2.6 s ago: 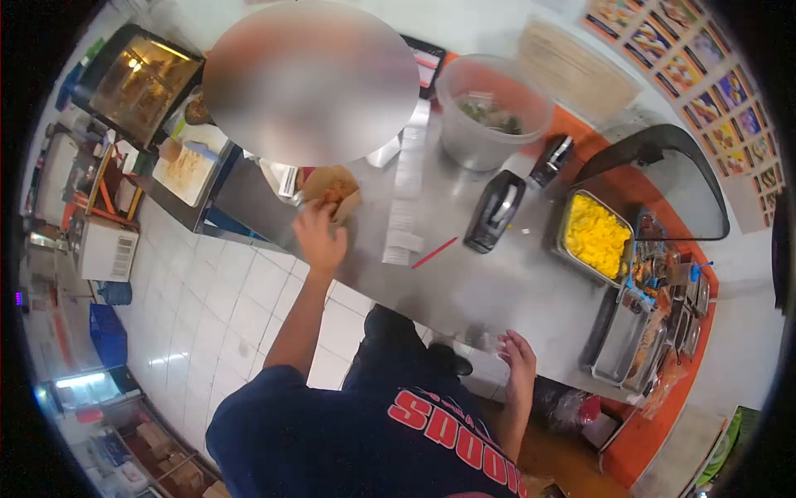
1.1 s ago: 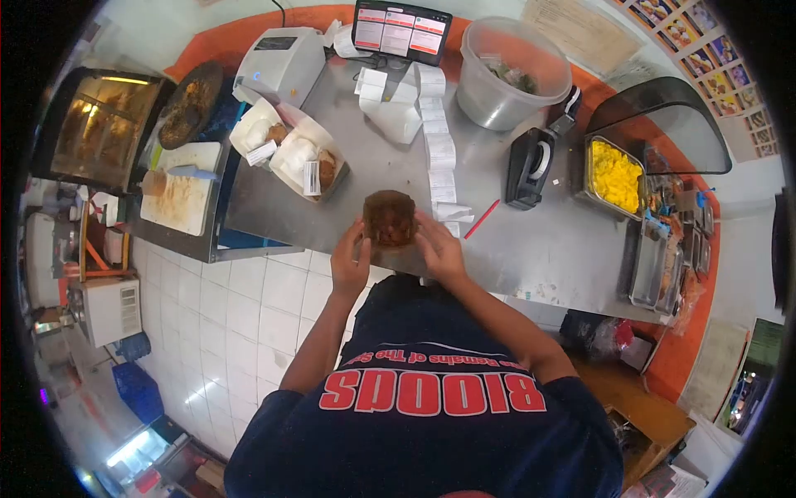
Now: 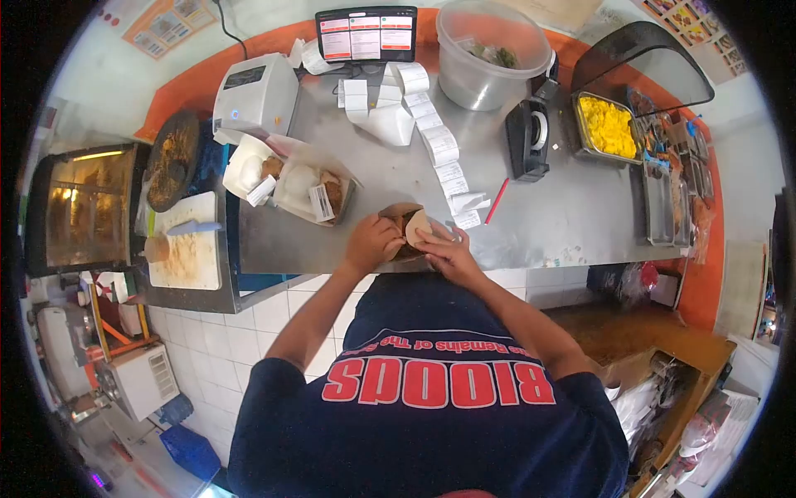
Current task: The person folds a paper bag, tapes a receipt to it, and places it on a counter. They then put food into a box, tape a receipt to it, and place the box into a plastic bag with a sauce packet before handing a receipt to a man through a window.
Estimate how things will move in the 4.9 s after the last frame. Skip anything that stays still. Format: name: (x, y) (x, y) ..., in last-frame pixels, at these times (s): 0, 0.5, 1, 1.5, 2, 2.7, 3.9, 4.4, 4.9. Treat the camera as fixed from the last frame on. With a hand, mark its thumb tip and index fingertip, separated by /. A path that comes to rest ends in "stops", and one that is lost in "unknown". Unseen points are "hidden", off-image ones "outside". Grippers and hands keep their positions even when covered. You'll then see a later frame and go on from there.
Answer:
white paper receipt: (470, 202) (470, 202) (470, 202) (470, 202) (470, 202) (470, 202) (470, 202) (433, 201) (414, 198)
left hand: (400, 243)/(400, 232) (391, 238)/(398, 216) (402, 242)/(411, 220) (400, 252)/(398, 244) (400, 247)/(398, 243) (401, 238)/(391, 219) (389, 228)/(375, 203) (424, 190)/(432, 184) (398, 192)/(393, 169)
right hand: (427, 260)/(418, 247) (427, 236)/(427, 233) (418, 239)/(426, 225) (409, 250)/(410, 243) (408, 246)/(409, 241) (407, 242)/(408, 222) (489, 199)/(491, 187) (447, 204)/(459, 190) (440, 198)/(443, 192)

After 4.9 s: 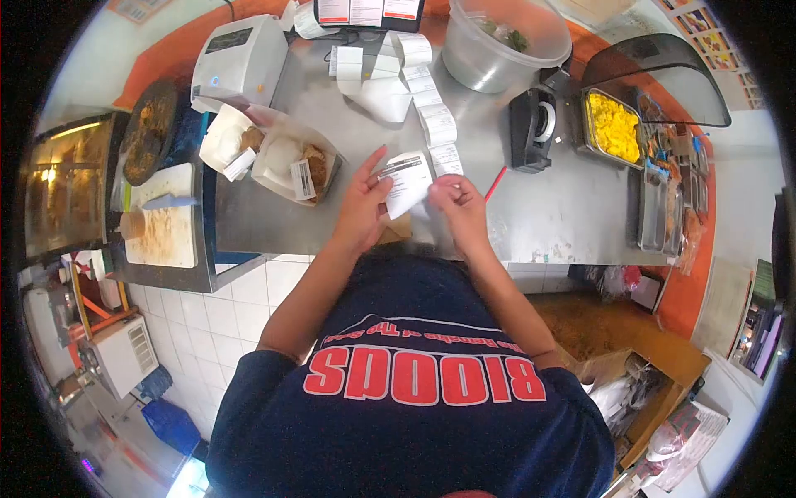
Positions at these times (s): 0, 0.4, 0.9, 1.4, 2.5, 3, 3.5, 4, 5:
small brown paper box: (396, 228) (396, 228) (396, 228) (396, 228) (387, 215) (458, 215) (568, 218) stops
white paper receipt: (405, 183) (392, 192) (389, 196) (384, 216) (382, 224) (446, 223) (564, 212) stops
red and white meal box: (296, 164) (296, 164) (296, 164) (296, 164) (296, 164) (296, 164) (310, 164) (338, 164) (338, 173)
white paper receipt: (302, 179) (302, 179) (302, 179) (302, 179) (302, 179) (302, 179) (302, 179) (355, 169) (413, 194)
left hand: (390, 180)/(386, 151) (376, 185)/(370, 160) (373, 189)/(367, 165) (370, 206)/(371, 182) (382, 247)/(382, 212) (443, 247)/(448, 208) (354, 210)/(350, 189) (348, 164)/(343, 154) (342, 207)/(341, 204)
right hand: (435, 189)/(439, 182) (548, 143)/(561, 141) (544, 170)/(544, 168) (521, 181)/(520, 180) (409, 210)/(416, 210) (466, 216)/(477, 204) (582, 225)/(581, 223) (476, 182)/(481, 174) (419, 200)/(417, 185)

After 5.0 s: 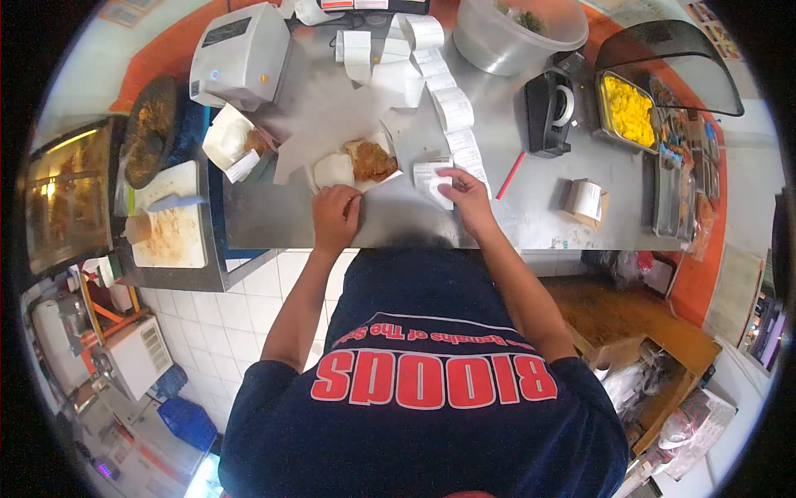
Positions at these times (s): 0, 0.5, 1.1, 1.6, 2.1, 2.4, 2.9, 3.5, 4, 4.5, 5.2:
white paper receipt: (433, 183) (412, 179) stops
red sauce packet: hidden hidden hidden hidden hidden hidden hidden (708, 154) (594, 182) (347, 154) hidden
left hand: (358, 199)/(358, 196) (358, 198)/(359, 193) (362, 196)/(359, 186) (355, 173)/(357, 168) (447, 163)/(450, 160) (548, 162)/(550, 163) (581, 206)/(576, 197) (595, 200)/(600, 195) (429, 217)/(428, 212) (291, 179)/(277, 167) (315, 180)/(309, 183)
right hand: (439, 189)/(437, 173) (421, 184)/(424, 162) (451, 174)/(451, 160) (577, 204)/(581, 195) (654, 230)/(658, 225) (692, 192)/(692, 190) (686, 128)/(685, 128) (706, 159)/(706, 161) (608, 184)/(601, 172) (394, 123)/(392, 101) (399, 146)/(403, 142)

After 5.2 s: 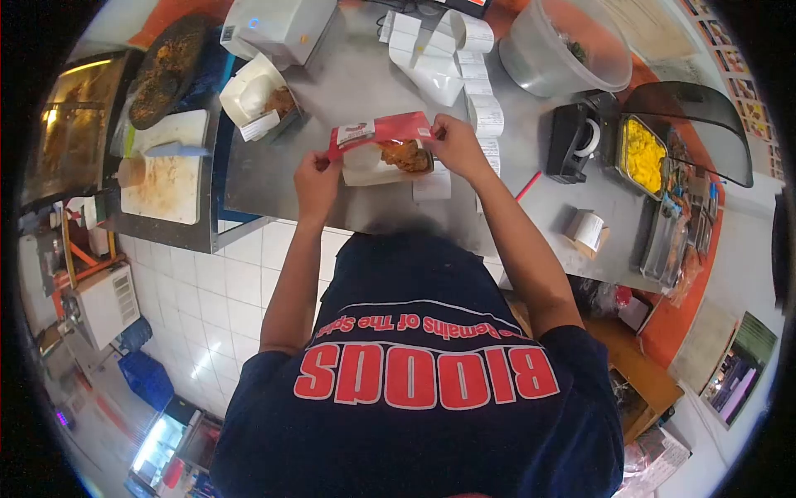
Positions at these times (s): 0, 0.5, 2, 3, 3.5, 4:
red and white meal box: (383, 148) (384, 147) (403, 153) (401, 143) (414, 136) (383, 140)
left hand: (339, 156)/(332, 158) (346, 166)/(337, 163) (396, 188)/(398, 138) (400, 175)/(402, 127) (418, 171)/(397, 115) (390, 171)/(379, 128)
right hand: (432, 141)/(436, 138) (422, 142)/(431, 145) (431, 178)/(428, 160) (570, 183)/(567, 186) (422, 158)/(442, 155) (571, 173)/(577, 172)

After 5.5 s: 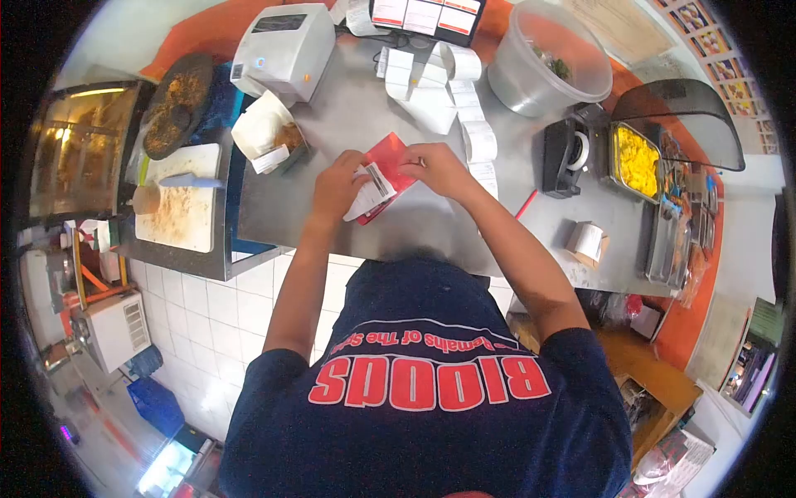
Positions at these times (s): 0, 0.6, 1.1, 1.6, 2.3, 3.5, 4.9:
red and white meal box: (383, 176) (386, 172) (414, 168) stops
white paper receipt: (369, 192) (375, 184) (414, 187) stops
red and white meal box: (269, 131) (269, 131) (265, 130) (247, 128) (293, 139) (308, 164) (307, 165)
white paper receipt: (270, 158) (270, 158) (270, 158) (291, 177) (328, 195) (347, 201) (347, 201)
left hand: (368, 174)/(365, 165) (364, 192)/(376, 182) (260, 155)/(241, 153) (264, 167)/(274, 158) (261, 168)/(263, 158) (273, 174)/(276, 174) (270, 174)/(274, 173)
right hand: (402, 172)/(403, 165) (419, 169)/(431, 159) (415, 190)/(417, 182) (287, 184)/(299, 154) (328, 203)/(330, 181) (500, 110)/(505, 103) (321, 162)/(317, 147)

